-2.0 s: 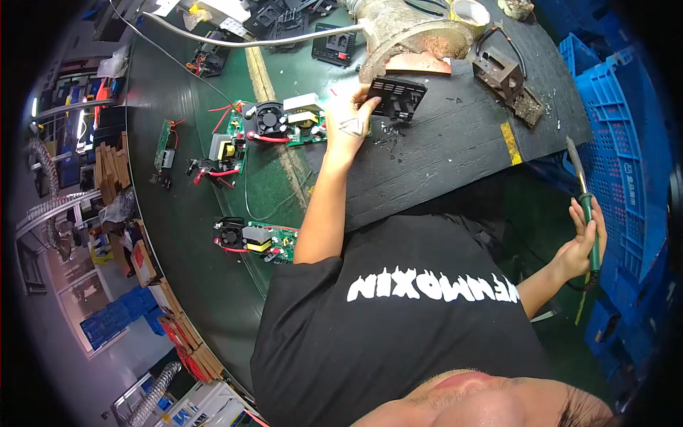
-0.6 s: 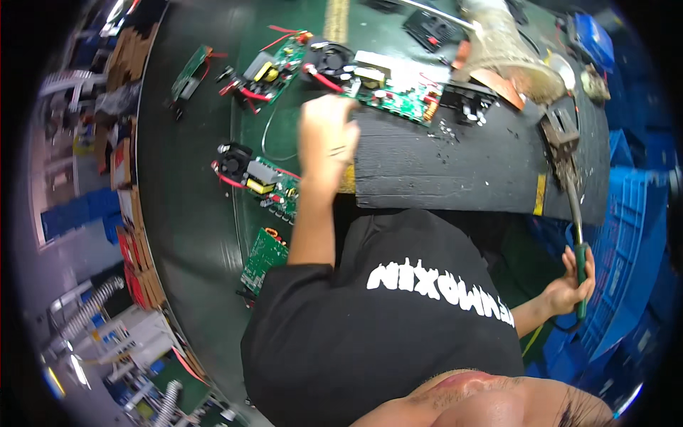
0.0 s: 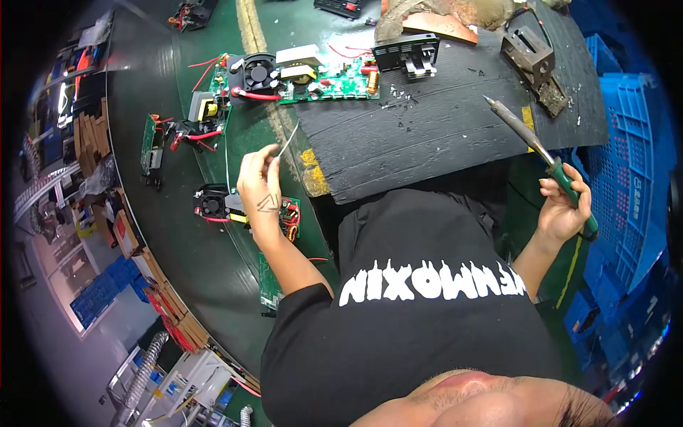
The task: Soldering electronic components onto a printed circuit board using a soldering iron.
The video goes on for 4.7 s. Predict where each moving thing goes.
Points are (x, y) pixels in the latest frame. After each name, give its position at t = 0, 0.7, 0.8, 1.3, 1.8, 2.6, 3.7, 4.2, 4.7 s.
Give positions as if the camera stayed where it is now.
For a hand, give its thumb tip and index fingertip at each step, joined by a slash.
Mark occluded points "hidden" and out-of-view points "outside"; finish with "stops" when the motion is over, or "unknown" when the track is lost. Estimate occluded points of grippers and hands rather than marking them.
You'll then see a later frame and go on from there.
green-handled soldering iron: (550, 162) (532, 145) (530, 142) (516, 126) (514, 125) (519, 127) (511, 123) (511, 123) hidden
silver solder wire: (280, 155) (421, 97) (422, 97) (419, 94) (419, 93) (421, 89) (418, 92) stops
left hand: (277, 158)/(277, 151) (415, 107)/(411, 103) (417, 107)/(412, 103) (417, 104)/(411, 103) (415, 103)/(412, 95) (413, 98)/(393, 53) stops
right hand: (588, 198)/(572, 181) (576, 177)/(558, 165) (573, 171)/(554, 160) (561, 148)/(543, 144) (558, 146)/(539, 140) (561, 151)/(544, 145) (555, 144)/(536, 139) (556, 145)/(536, 140) unknown

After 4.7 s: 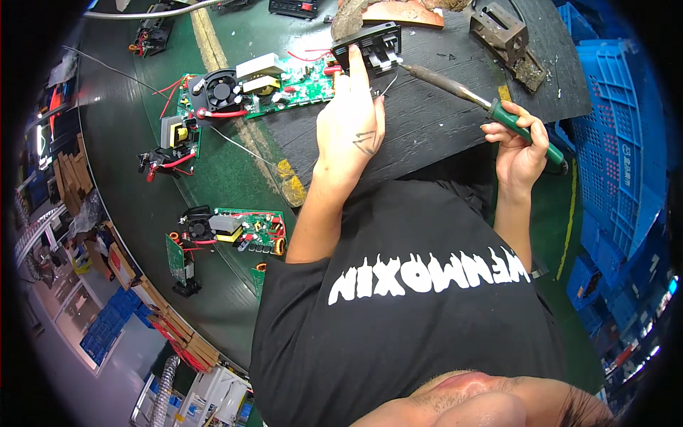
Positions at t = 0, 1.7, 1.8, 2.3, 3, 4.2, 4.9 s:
green-handled soldering iron: hidden (494, 104) (494, 105) (494, 105) (494, 105) (511, 102) (527, 78)
silver solder wire: (383, 92) (385, 83) (385, 83) (387, 83) (386, 83) (343, 182) (326, 157)
small green circuit board with black end plate: (180, 262) (180, 262) (180, 262) (180, 262) (180, 262) (180, 262) (233, 334)
left hand: (377, 98)/(351, 52) (383, 92)/(353, 50) (384, 92)/(354, 50) (384, 91)/(353, 51) (383, 91)/(352, 50) (337, 183)/(333, 165) (232, 329)/(237, 341)

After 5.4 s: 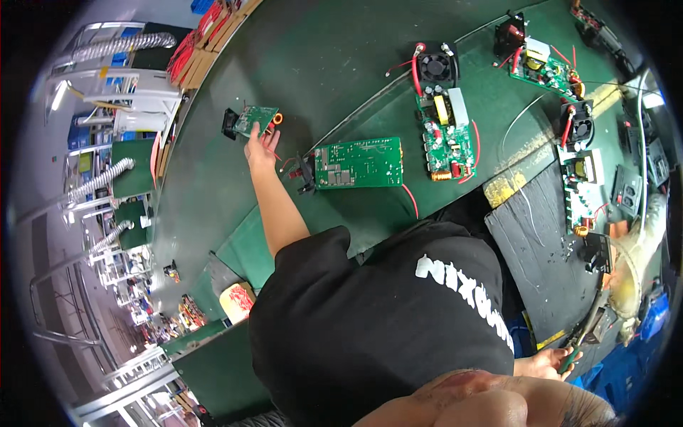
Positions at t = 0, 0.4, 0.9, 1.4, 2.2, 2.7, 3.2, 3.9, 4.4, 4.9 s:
green-handled soldering iron: (582, 337) (582, 335) (571, 345) (547, 349) (540, 359) (538, 360) (530, 367) (519, 380) (520, 370) (516, 373)
black plastic socket panel: (596, 253) (596, 253) (596, 253) (596, 253) (596, 253) (596, 253) (596, 253) (592, 237) (588, 236) (588, 244)
large green circuit board with fan and red wires: (581, 171) (581, 171) (581, 171) (581, 171) (575, 176) (591, 179) (550, 182) stops
small green circuit board with black end plate: (255, 122) (230, 176) (287, 231) hidden hidden hidden hidden hidden hidden hidden
left hand: (257, 124)/(263, 127) (206, 172)/(216, 186) (289, 222)/(272, 232) (511, 197)/(522, 183) (555, 191)/(590, 198) (572, 208)/(606, 191) (533, 205)/(567, 201) (596, 219)/(599, 210) (599, 218)/(602, 219) (604, 230)/(605, 227)
right hand: (568, 371)/(573, 363) (574, 366)/(579, 356) (566, 372)/(570, 364) (539, 377)/(542, 371) (534, 386)/(534, 381) (533, 386)/(533, 381) (523, 393)/(523, 389) (507, 405)/(508, 400) (506, 397)/(508, 392) (502, 400)/(502, 394)

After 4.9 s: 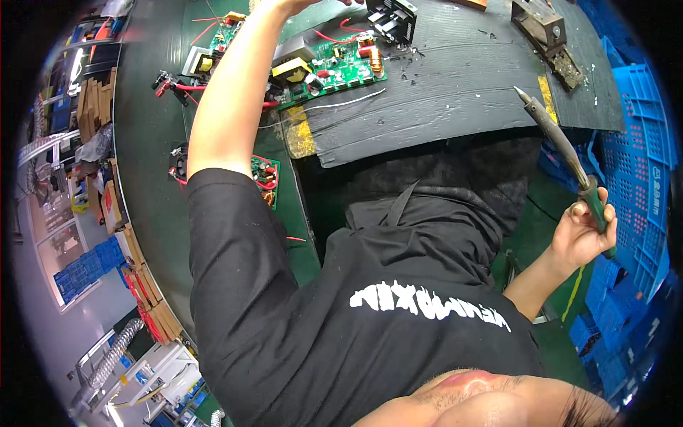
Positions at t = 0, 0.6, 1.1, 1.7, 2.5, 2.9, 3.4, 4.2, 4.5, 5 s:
green-handled soldering iron: (584, 181) (573, 149) (566, 136) (562, 114) (550, 94) (548, 100) (523, 99) (491, 92) (493, 94) (488, 90)
left hand: outside (350, 6)/outside outside (308, 45)/(315, 34) (351, 59)/(350, 50) (360, 44)/(355, 34) (366, 58)/(367, 45) (373, 50)/(379, 36) stops
right hand: (613, 221)/(605, 219) (607, 184)/(599, 180) (603, 168)/(595, 165) (602, 140)/(594, 138) (595, 123)/(587, 114) (591, 121)/(582, 116) (576, 113)/(564, 113) (552, 109)/(537, 111) (556, 110)/(538, 113) (549, 106)/(534, 110)

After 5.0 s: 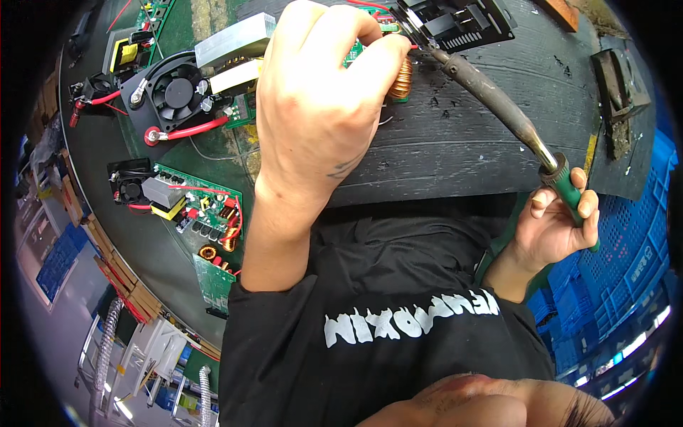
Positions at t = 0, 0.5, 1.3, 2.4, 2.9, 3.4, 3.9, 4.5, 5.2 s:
green-handled soldering iron: (538, 148) (538, 148) (537, 150) (538, 154) (546, 167) (545, 165) (538, 155) stops
left hand: (399, 55)/(426, 37) (390, 46)/(414, 19) (386, 48)/(416, 24) (405, 41)/(434, 18) (385, 54)/(411, 29) (378, 58)/(403, 33) (382, 57)/(407, 33) (388, 51)/(411, 25) unknown
right hand: (596, 215)/(581, 215) (597, 217)/(581, 215) (598, 220)/(579, 216) (597, 229)/(577, 223) (598, 239)/(580, 232) (598, 236)/(581, 230) (595, 230)/(577, 226) stops

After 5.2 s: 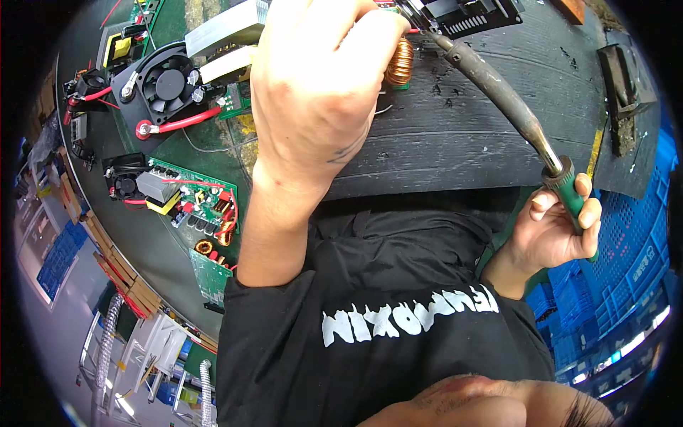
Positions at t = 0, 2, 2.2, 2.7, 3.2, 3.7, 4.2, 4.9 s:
green-handled soldering iron: (544, 151) (543, 150) (545, 152) (550, 157) (551, 158) stops

